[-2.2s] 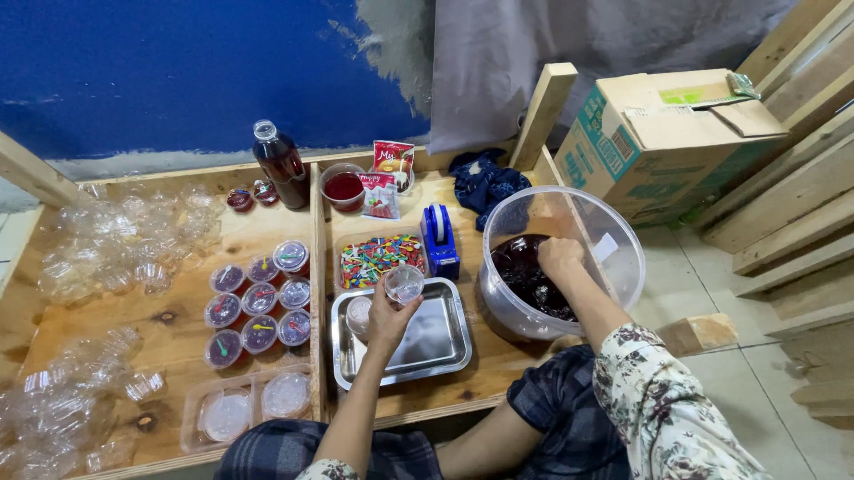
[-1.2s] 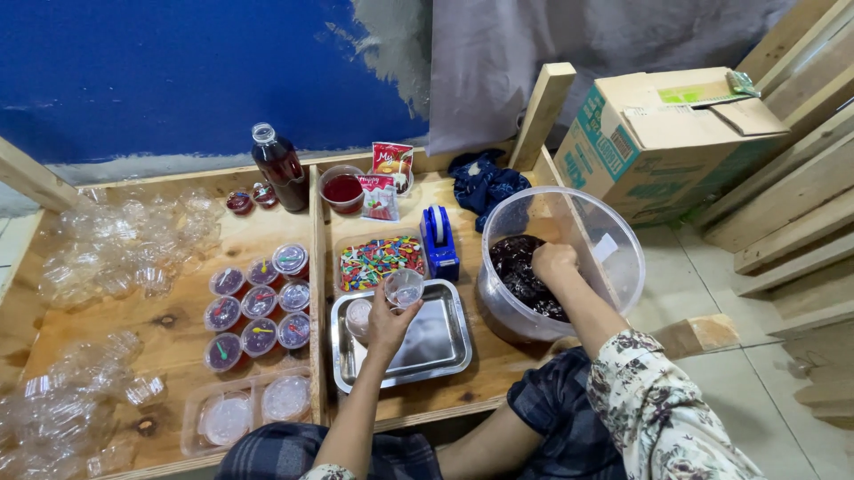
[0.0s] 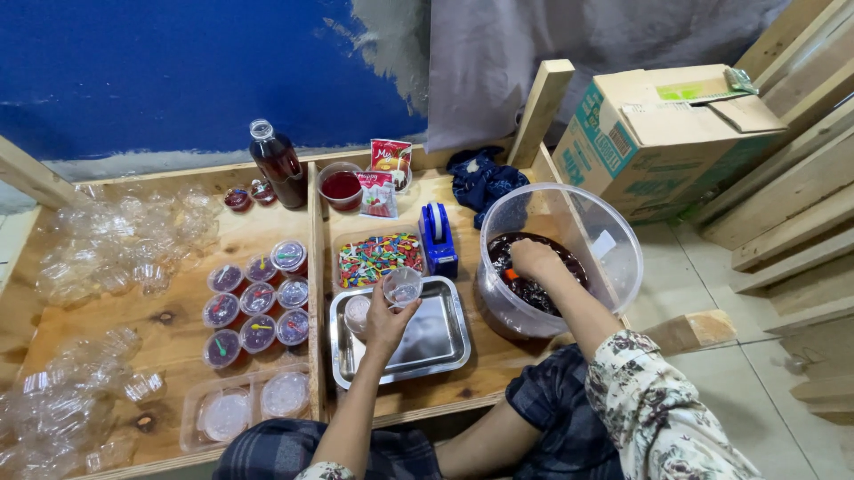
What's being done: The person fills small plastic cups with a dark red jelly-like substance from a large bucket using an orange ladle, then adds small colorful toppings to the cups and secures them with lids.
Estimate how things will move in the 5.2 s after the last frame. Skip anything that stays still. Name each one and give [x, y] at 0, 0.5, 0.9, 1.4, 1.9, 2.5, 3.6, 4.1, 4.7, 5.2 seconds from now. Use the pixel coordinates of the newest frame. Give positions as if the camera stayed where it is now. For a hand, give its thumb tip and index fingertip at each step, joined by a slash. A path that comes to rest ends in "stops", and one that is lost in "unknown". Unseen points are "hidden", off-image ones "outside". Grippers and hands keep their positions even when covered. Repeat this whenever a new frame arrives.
orange plastic ladle: [511, 275] [535, 295] [529, 293] [521, 291] hidden hidden [537, 291] hidden hidden [512, 238]
small clear plastic cup: [402, 287] [402, 286] [400, 287] [401, 287] [401, 287] [398, 285] [389, 266] stops
left hand: [418, 301]/[383, 273] [419, 300]/[384, 273] [416, 302]/[380, 274] [419, 301]/[384, 274] [418, 300]/[384, 272] [414, 300]/[379, 273] [408, 282]/[374, 253] [413, 279]/[380, 250] [410, 282]/[375, 254] [409, 283]/[374, 256]
right hand: [522, 261]/[520, 263] [531, 272]/[530, 276] [537, 243]/[534, 248] [531, 290]/[526, 285] [545, 260]/[544, 262] [541, 244]/[539, 251] [532, 270]/[533, 271] [541, 250]/[537, 252] [511, 254]/[508, 259] [522, 258]/[520, 257]

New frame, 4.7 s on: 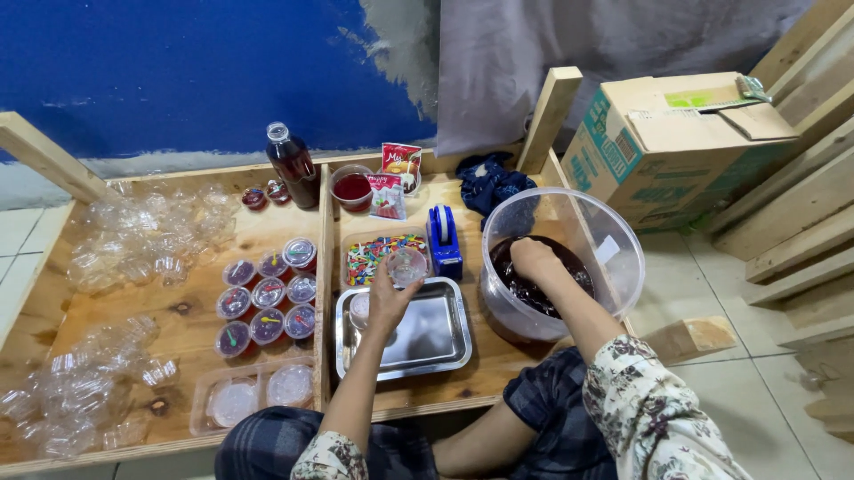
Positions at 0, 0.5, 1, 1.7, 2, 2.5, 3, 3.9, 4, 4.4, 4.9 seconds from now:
orange plastic ladle: hidden [526, 243] [537, 243] [555, 234] [549, 218] [462, 228] [428, 250] [525, 240] [523, 249] [504, 263] [524, 237]
right hand: [524, 258]/[521, 264] [535, 262]/[533, 262] [547, 234]/[548, 232] [616, 209]/[599, 227] [633, 194]/[606, 213] [525, 198]/[509, 217] [448, 246]/[449, 252] [597, 224]/[569, 245] [565, 221]/[555, 242] [515, 240]/[520, 247] [599, 222]/[578, 239]

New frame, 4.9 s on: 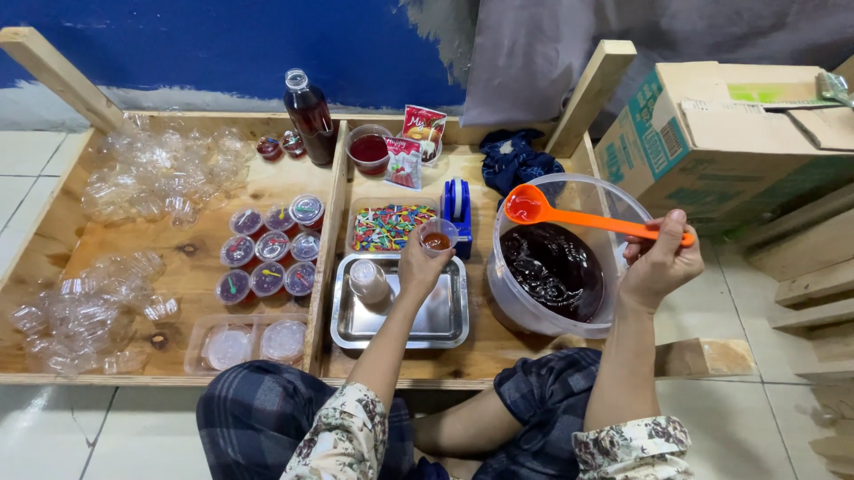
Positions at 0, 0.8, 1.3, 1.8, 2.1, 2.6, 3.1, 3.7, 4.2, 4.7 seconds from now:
orange plastic ladle: [587, 220] [454, 234] [560, 215] [548, 253] [573, 234] [555, 221] [468, 230] [587, 229] [551, 249] [586, 232]
right hand: [679, 213]/[649, 230] [470, 253]/[467, 254] [661, 223]/[623, 231] [565, 219]/[570, 227] [650, 204]/[629, 224] [653, 213]/[622, 227] [481, 257]/[484, 257] [703, 237]/[659, 243] [580, 216]/[581, 226] [702, 216]/[666, 236]

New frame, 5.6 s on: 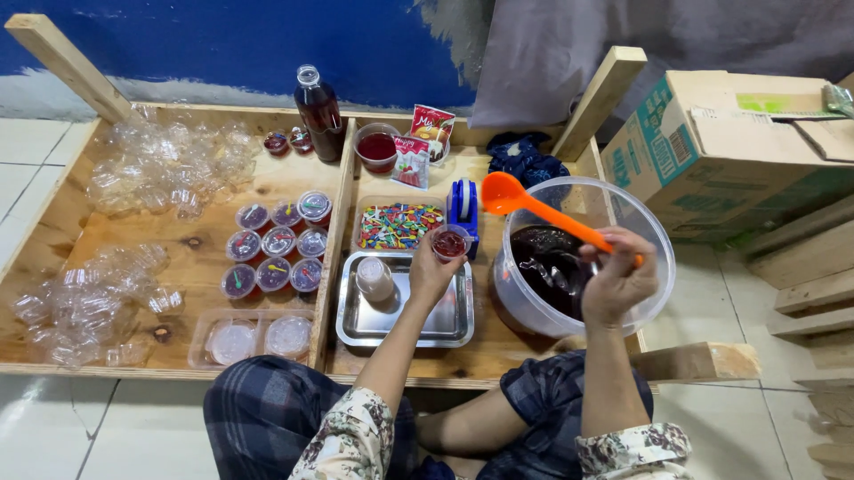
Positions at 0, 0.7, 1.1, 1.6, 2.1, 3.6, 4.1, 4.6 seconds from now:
orange plastic ladle: [552, 216] [565, 256] [598, 245] [530, 250] [475, 249] [431, 305] [440, 317] [440, 317]
small clear plastic cup: [450, 244] [447, 250] [451, 251] [438, 256] [437, 257] [405, 289] [415, 289] [415, 289]
left hand: [469, 259]/[439, 231] [462, 266]/[439, 239] [469, 265]/[443, 237] [464, 268]/[437, 242] [466, 271]/[438, 243] [427, 304]/[397, 279] [431, 322]/[402, 294] [354, 303]/[341, 284]
right hand: [635, 241]/[611, 244] [613, 221]/[600, 233] [733, 238]/[687, 251] [642, 236]/[606, 255] [507, 272]/[512, 273] [419, 393]/[438, 375] [428, 357]/[437, 351] [385, 332]/[380, 325]

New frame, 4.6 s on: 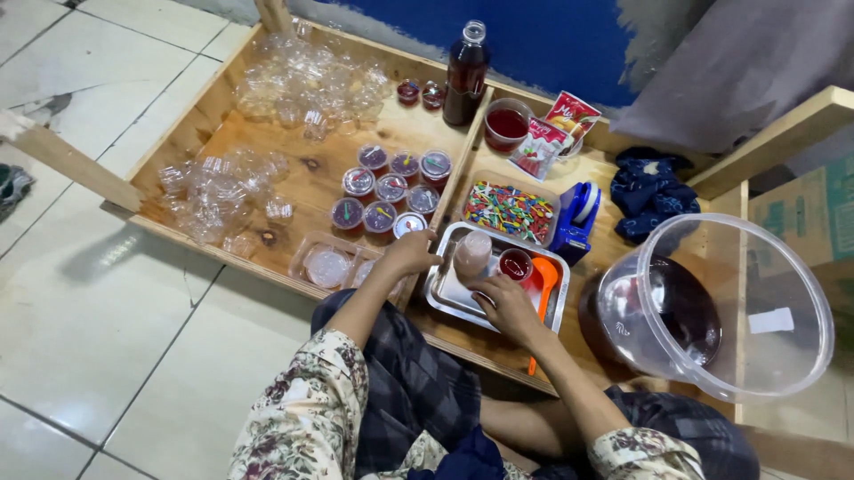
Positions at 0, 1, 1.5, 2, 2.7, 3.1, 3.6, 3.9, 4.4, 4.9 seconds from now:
small clear plastic cup: [514, 267] [514, 267] [514, 267] [514, 267] [514, 267] [548, 269] [545, 275] [543, 275] [542, 278] [565, 293]
clear round plastic lid: [368, 275] hidden hidden [455, 260] [540, 267] [536, 267] [532, 275] [528, 277] [527, 278] [544, 287]
left hand: [446, 260]/[436, 238] [401, 266]/[399, 261] [397, 260]/[394, 259] [451, 249]/[450, 239] [528, 302]/[531, 275] [522, 304]/[527, 276] [515, 307]/[517, 282] [513, 304]/[518, 280] [517, 289]/[513, 279] [540, 289]/[531, 290]
right hand: [471, 296]/[468, 288] [409, 273]/[413, 270] [405, 276]/[407, 269] [464, 257]/[462, 250] [550, 266]/[551, 260] [541, 269]/[545, 261] [537, 278]/[546, 256] [519, 299]/[525, 259] [516, 292]/[531, 262] [527, 309]/[548, 267]

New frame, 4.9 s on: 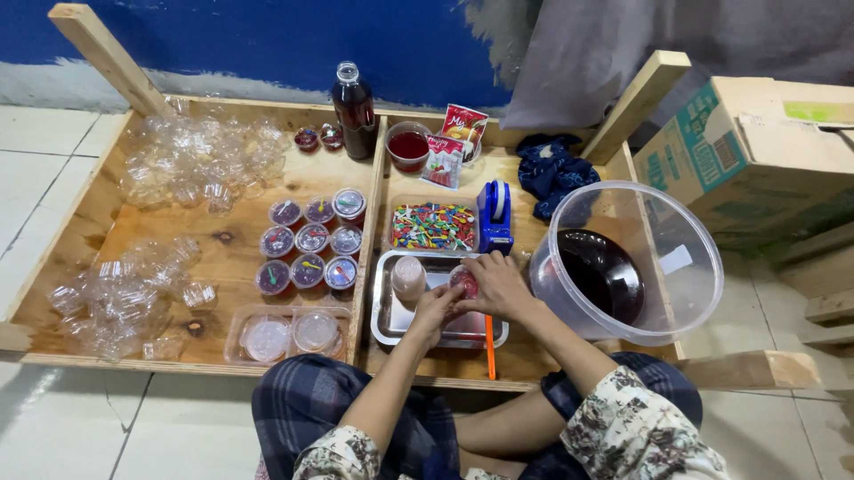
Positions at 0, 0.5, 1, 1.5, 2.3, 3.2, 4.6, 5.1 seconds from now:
small clear plastic cup: [464, 285] [483, 293] [484, 284] [483, 285] [483, 291] [485, 291] [483, 287] [477, 279]
clear round plastic lid: [464, 283] [482, 290] [484, 281] [483, 282] [482, 288] [485, 288] [482, 284] [477, 275]
left hand: [464, 286]/[459, 288] [483, 289]/[474, 289] [478, 286]/[473, 292] [476, 280]/[471, 287] [479, 290]/[472, 289] [476, 288]/[473, 297] [480, 291]/[474, 295] [472, 281]/[469, 285]
right hand: [455, 309]/[464, 263] [479, 260]/[481, 283] [486, 255]/[481, 280] [492, 248]/[481, 272] [472, 261]/[472, 279] [468, 260]/[470, 281] [471, 251]/[469, 279] [489, 253]/[480, 273]

